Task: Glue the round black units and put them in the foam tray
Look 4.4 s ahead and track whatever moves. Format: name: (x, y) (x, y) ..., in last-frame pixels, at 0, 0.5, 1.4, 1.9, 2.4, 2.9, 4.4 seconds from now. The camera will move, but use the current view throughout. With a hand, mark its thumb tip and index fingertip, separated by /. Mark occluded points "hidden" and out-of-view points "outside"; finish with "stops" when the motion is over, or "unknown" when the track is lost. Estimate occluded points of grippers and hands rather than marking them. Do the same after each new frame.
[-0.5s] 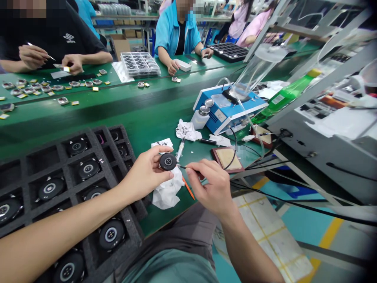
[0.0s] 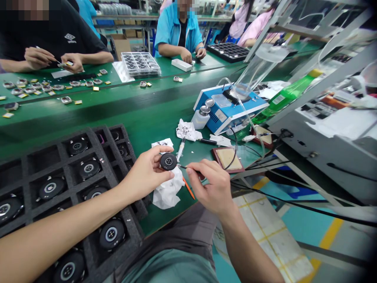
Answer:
round black unit: (168, 162) (168, 161) (167, 155) (163, 145) (166, 148) (167, 149) (168, 151)
thin black tweezers: (190, 169) (190, 170) (198, 171) stops
white glue syringe with black tip: (180, 149) (180, 149) (180, 149) (180, 149) (195, 125) (212, 95) (200, 124)
left hand: (179, 177)/(175, 152) (179, 176)/(175, 152) (179, 169)/(171, 146) (175, 158)/(161, 137) (176, 158)/(163, 140) (174, 160)/(165, 141) (175, 159)/(168, 143)
right hand: (190, 169)/(186, 172) (190, 169)/(186, 173) (200, 172)/(196, 174) (189, 159)/(177, 157) (198, 125)/(194, 123) (234, 77)/(230, 77) (221, 100)/(219, 129)

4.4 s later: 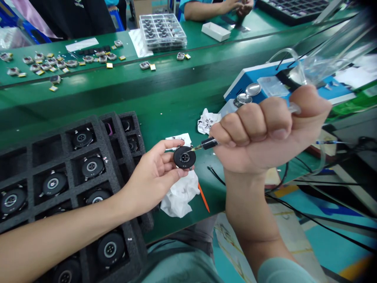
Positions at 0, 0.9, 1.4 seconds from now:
right hand: (314, 89)/(278, 140) (307, 85)/(282, 137) (311, 86)/(282, 138)

